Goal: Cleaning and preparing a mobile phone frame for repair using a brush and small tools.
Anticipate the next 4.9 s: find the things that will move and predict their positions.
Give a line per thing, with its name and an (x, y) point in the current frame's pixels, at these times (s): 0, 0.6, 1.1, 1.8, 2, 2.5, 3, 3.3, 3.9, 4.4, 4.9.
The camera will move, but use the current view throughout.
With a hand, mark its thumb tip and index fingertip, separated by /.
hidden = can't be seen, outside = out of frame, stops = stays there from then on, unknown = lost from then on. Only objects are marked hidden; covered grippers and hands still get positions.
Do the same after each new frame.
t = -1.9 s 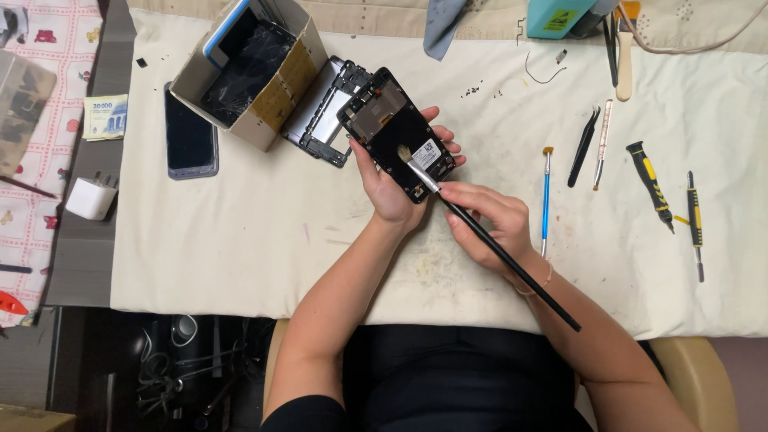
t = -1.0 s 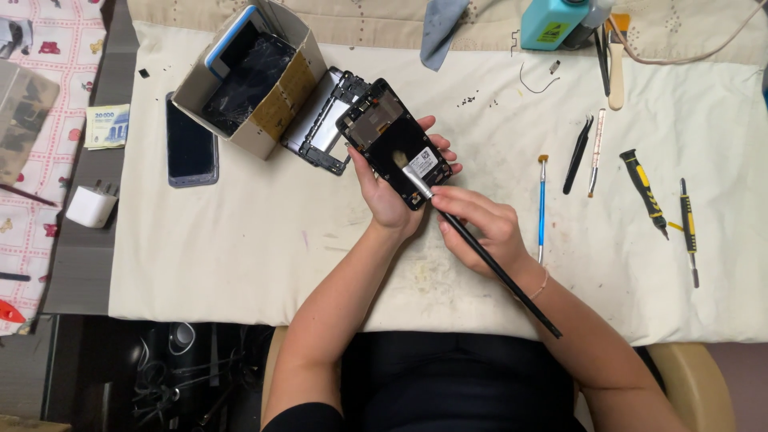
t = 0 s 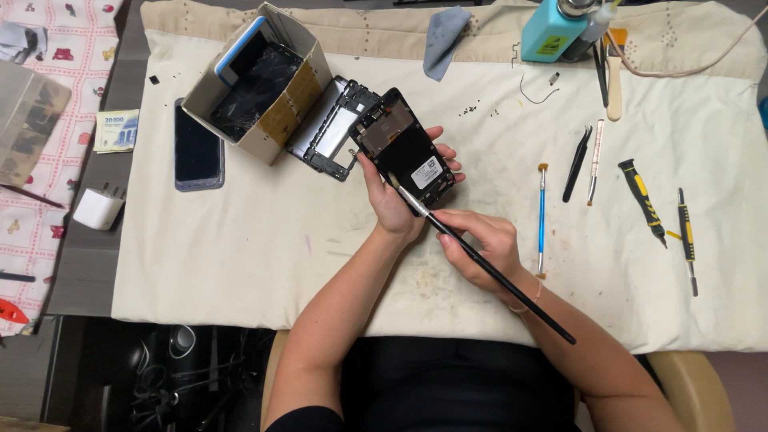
black phone frame with white label: (402, 149) (404, 151) (405, 151) (407, 152) (406, 152) (406, 151) (407, 152) (407, 152) (409, 151) (416, 152) (451, 174)
long black-handled brush: (480, 257) (479, 255) (483, 248) (486, 251) (489, 244) (493, 239) (491, 242) (486, 244) (480, 257) (483, 250) (558, 233)
left hand: (355, 155)/(440, 129) (358, 155)/(442, 129) (358, 155)/(441, 128) (360, 155)/(443, 129) (360, 155)/(443, 128) (359, 155)/(444, 129) (361, 155)/(446, 130) (361, 155)/(446, 130) (363, 153)/(449, 131) (370, 147)/(459, 136) (418, 141)/(490, 182)
right hand: (444, 229)/(437, 214) (446, 227)/(436, 209) (451, 222)/(442, 201) (452, 223)/(444, 202) (457, 217)/(449, 196) (459, 208)/(453, 188) (460, 209)/(454, 189) (456, 214)/(450, 194) (447, 229)/(435, 210) (459, 234)/(441, 213) (509, 218)/(490, 201)

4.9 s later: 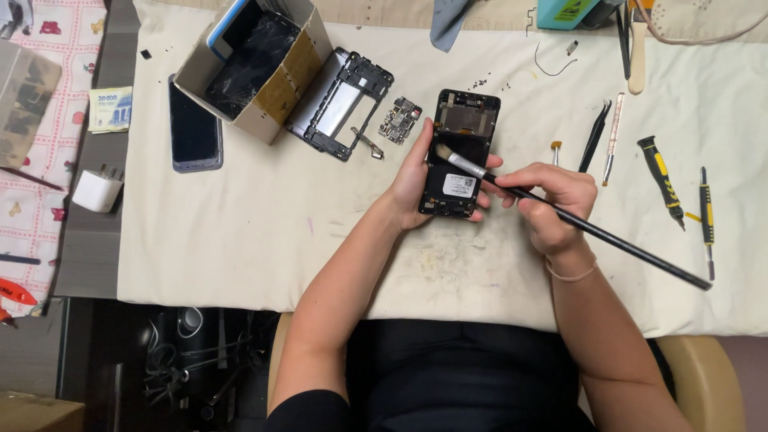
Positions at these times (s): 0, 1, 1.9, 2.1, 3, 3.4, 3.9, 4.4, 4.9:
black phone frame with white label: (460, 154) (459, 154) (444, 139) (430, 133) (419, 134) (416, 134) (417, 132) (418, 134) (422, 136)
long black-handled brush: (574, 217) (568, 212) (582, 213) (581, 208) (534, 217) (521, 222) (537, 217) (515, 231) (522, 215)
left hand: (424, 118)/(501, 161) (427, 119)/(501, 159) (405, 116)/(485, 135) (383, 118)/(473, 119) (353, 129)/(439, 93) (351, 124)/(433, 90) (355, 122)/(436, 91) (358, 121)/(440, 92) (363, 121)/(447, 96)
right hand: (521, 201)/(501, 183) (525, 195)/(507, 179) (520, 204)/(501, 199) (533, 189)/(520, 172) (491, 189)/(494, 183) (483, 197)/(484, 188) (492, 188)/(495, 184) (476, 203)/(476, 198) (486, 189)/(490, 183)

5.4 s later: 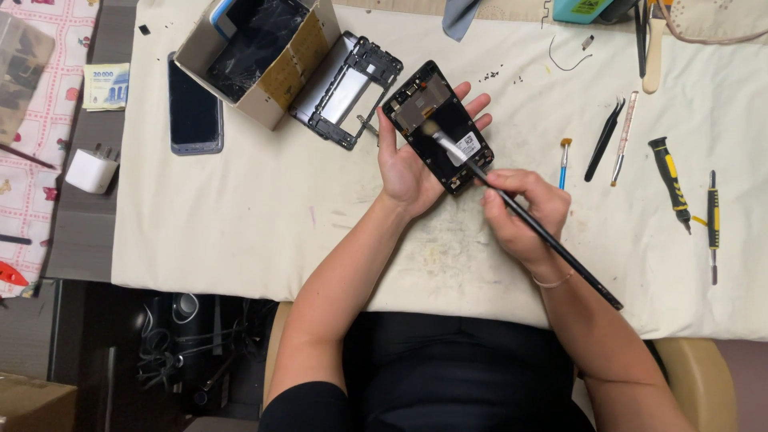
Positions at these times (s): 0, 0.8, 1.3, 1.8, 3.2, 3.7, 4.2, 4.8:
right hand: (485, 187)/(486, 180) (498, 180)/(500, 173) (482, 200)/(483, 192) (493, 190)/(494, 180) (476, 198)/(473, 187) (487, 191)/(487, 184) (491, 188)/(493, 179) (487, 199)/(487, 189)

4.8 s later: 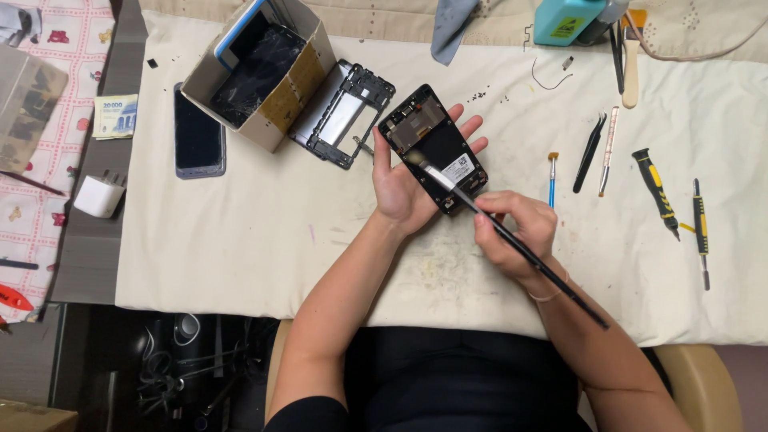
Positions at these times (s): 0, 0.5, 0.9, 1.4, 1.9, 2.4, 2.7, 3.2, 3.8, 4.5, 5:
black phone frame with white label: (433, 149) (434, 152) (438, 153) (435, 151) (436, 151) (442, 160) (444, 163) stops
long black-handled brush: (508, 238) (512, 238) (509, 254) (502, 239) (501, 227) (501, 230) (497, 232) (478, 233) (493, 227) (500, 217) (510, 218)
left hand: (367, 134)/(456, 108) (371, 130)/(459, 110) (375, 132)/(463, 113) (367, 132)/(458, 107) (372, 133)/(462, 109) (386, 135)/(477, 122) (388, 137)/(480, 126) (389, 140)/(480, 128) (391, 139)/(482, 130) stops
right hand: (476, 212)/(475, 203) (477, 210)/(478, 204) (469, 223)/(469, 218) (471, 213)/(467, 209) (477, 203)/(477, 195) (472, 205)/(475, 198) (472, 209)/(473, 202) (462, 219)/(463, 210) (470, 212)/(474, 201) (485, 201)/(489, 191) (493, 195)/(495, 188)

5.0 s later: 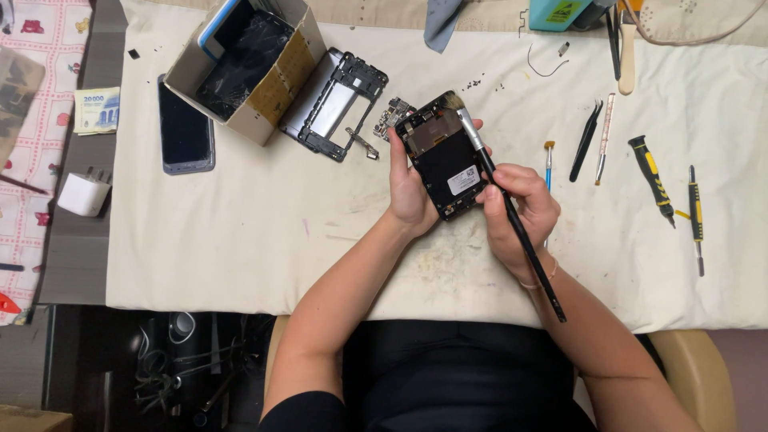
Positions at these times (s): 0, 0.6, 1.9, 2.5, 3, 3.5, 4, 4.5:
black phone frame with white label: (442, 156) (442, 156) (395, 133) (374, 124) (371, 124) (419, 134) (437, 150) (438, 154)
long black-handled brush: (508, 208) (488, 221) (508, 222) (515, 239) (504, 255) (513, 243) (510, 223) outside
left hand: (382, 131)/(480, 121) (384, 130)/(477, 120) (331, 126)/(412, 83) (303, 123)/(378, 80) (299, 125)/(375, 76) (361, 114)/(449, 93) (387, 121)/(470, 110) (391, 117)/(468, 120)
right hand: (490, 185)/(492, 177) (467, 205)/(466, 194) (484, 189)/(485, 187) (489, 208)/(489, 206) (471, 228)/(471, 230) (475, 220)/(471, 219) (492, 199)/(495, 189) outside/(745, 188)

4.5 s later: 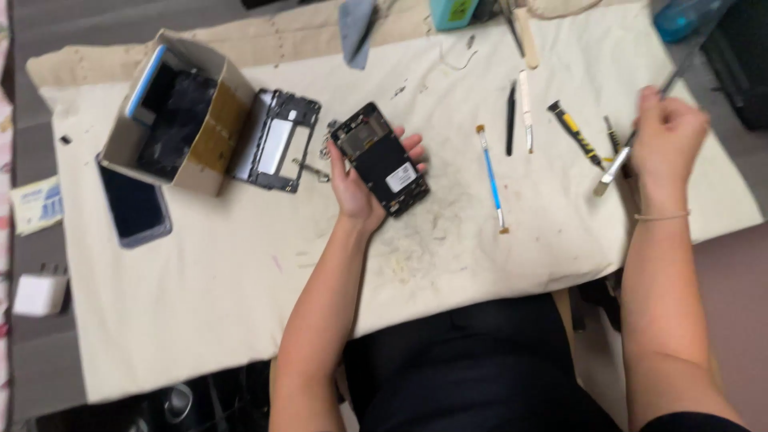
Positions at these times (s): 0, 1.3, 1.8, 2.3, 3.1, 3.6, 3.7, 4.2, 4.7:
black phone frame with white label: (379, 160) (386, 148) (387, 147) (382, 143) (360, 130) (339, 132) (333, 115) (301, 89) (302, 97)
long black-handled brush: (662, 96) hidden hidden (592, 120) stops
blue double-ended brush: (492, 180) hidden hidden hidden (458, 138) (465, 140) (465, 128) (476, 111) (475, 123)
left hand: (326, 137)/(397, 122) (324, 135)/(401, 116) (323, 135)/(400, 115) (338, 129)/(394, 113) (317, 128)/(365, 101) (288, 133)/(350, 92) (275, 125)/(344, 71) (237, 109)/(335, 41) (234, 119)/(331, 45)

